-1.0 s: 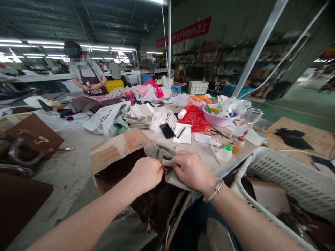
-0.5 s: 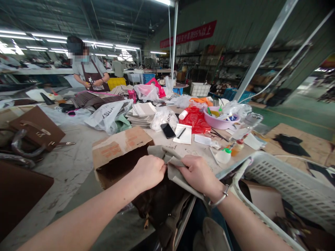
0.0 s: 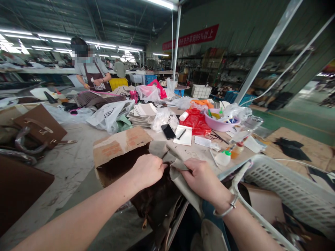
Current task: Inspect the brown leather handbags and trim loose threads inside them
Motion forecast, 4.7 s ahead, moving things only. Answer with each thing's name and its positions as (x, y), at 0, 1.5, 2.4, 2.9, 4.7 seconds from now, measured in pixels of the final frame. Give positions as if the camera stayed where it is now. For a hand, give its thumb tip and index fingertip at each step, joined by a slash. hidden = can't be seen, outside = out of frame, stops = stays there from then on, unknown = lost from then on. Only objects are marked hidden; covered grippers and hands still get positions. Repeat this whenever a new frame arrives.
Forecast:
brown leather handbag: (158, 206) (155, 198) (157, 201) (163, 203) (150, 191)
grey-beige cloth: (177, 169) (164, 147) (171, 150) (187, 175) (185, 168)
left hand: (167, 165)/(158, 171) (160, 164)/(153, 173) (161, 163)/(157, 172) (166, 163)/(161, 173) (144, 186)/(166, 190)
right hand: (182, 168)/(181, 174) (170, 155)/(164, 157) (172, 158)/(167, 158) (179, 165)/(177, 168) (198, 153)/(190, 157)

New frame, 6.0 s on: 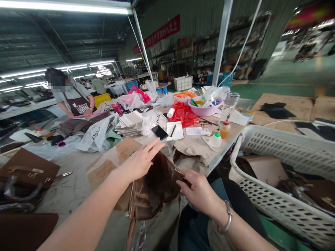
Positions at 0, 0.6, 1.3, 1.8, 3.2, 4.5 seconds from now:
brown leather handbag: (154, 188) (158, 186) (152, 189) (150, 188) (149, 185) (149, 194)
left hand: (149, 161)/(164, 144) (153, 165)/(152, 157) (151, 162)/(149, 164) (152, 159)/(148, 162) (145, 169)/(143, 157) (148, 160)/(149, 162)
right hand: (180, 181)/(178, 183) (172, 166)/(168, 155) (165, 163)/(164, 163) (166, 162)/(167, 167) (157, 159)/(162, 165) (160, 171)/(160, 164)

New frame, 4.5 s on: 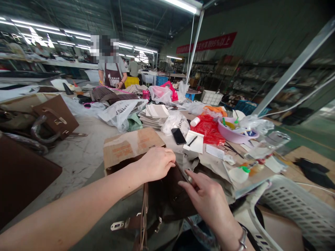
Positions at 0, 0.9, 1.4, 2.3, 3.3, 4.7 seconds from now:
brown leather handbag: (165, 202) (163, 205) (166, 206) (164, 207) (167, 209) (170, 208)
left hand: (174, 164)/(172, 166) (172, 169)/(168, 167) (175, 165)/(171, 166) (170, 176)/(168, 182) (182, 176)/(179, 173) (184, 189)/(174, 186)
right hand: (184, 183)/(184, 174) (185, 182)/(189, 165) (186, 182)/(188, 165) (189, 183)/(185, 180) (191, 186)/(190, 189) (188, 180)/(194, 161)

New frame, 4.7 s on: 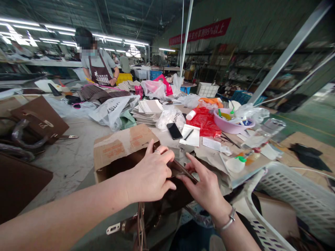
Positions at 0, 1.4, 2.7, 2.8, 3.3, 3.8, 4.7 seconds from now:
brown leather handbag: (162, 206) (162, 205) (162, 199) (162, 199) (161, 200) (166, 198) (165, 201)
left hand: (176, 185)/(167, 183) (172, 165)/(168, 168) (167, 157)/(163, 159) (167, 157)/(163, 160) (168, 157)/(165, 161) (170, 158)/(166, 161) (165, 167)/(178, 151)
right hand: (182, 175)/(186, 155) (180, 171)/(183, 183) (179, 168)/(183, 178) (179, 168)/(183, 178) (178, 170)/(182, 180) (176, 161)/(179, 169) (175, 173)/(182, 173)

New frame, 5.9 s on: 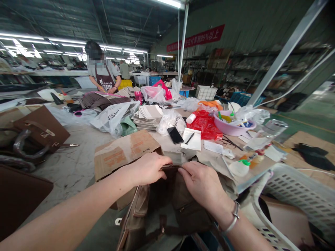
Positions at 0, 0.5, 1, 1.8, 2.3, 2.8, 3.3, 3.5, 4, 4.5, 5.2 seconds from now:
left hand: (165, 177)/(168, 171) (172, 169)/(173, 169) (173, 168)/(168, 169) (165, 167)/(165, 168) (164, 165)/(161, 168) (164, 168)/(162, 174) (165, 170)/(164, 175) (162, 167)/(163, 171) (161, 168)/(163, 172) (165, 174)/(163, 155) (166, 166)/(162, 172)
right hand: (183, 169)/(186, 177) (179, 172)/(177, 165) (180, 167)/(179, 169) (179, 165)/(181, 172) (179, 166)/(181, 171) (180, 166)/(182, 171) (182, 164)/(183, 170) (181, 165)/(183, 172) (178, 165)/(175, 166) stops

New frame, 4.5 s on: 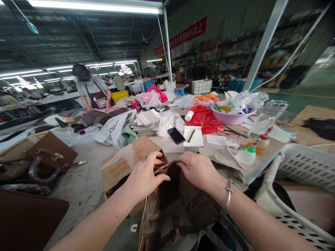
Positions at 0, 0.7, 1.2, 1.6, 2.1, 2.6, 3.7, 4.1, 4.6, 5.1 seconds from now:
brown leather handbag: (175, 207) (175, 207) (176, 207) (177, 207) (175, 209) (176, 211) (169, 212) (171, 210) stops
grey-beige cloth: (221, 163) (221, 163) (221, 163) (221, 163) (221, 163) (214, 174) (191, 171) (180, 161) (179, 160) (195, 170)
left hand: (168, 177)/(163, 158) (167, 168)/(165, 175) (166, 170)/(165, 173) (169, 165)/(170, 168) (169, 165)/(168, 170) (171, 165)/(169, 170) (167, 163)/(166, 168) (165, 163)/(168, 166) (164, 165)/(168, 170) (170, 164)/(171, 168)
right hand: (179, 163)/(181, 167) (178, 164)/(179, 168) (178, 163)/(179, 169) (177, 164)/(178, 171) (200, 159)/(199, 149) (215, 158)/(209, 154) (186, 156)/(186, 161) (177, 166)/(175, 170) (176, 163)/(178, 171) (187, 160)/(185, 162)

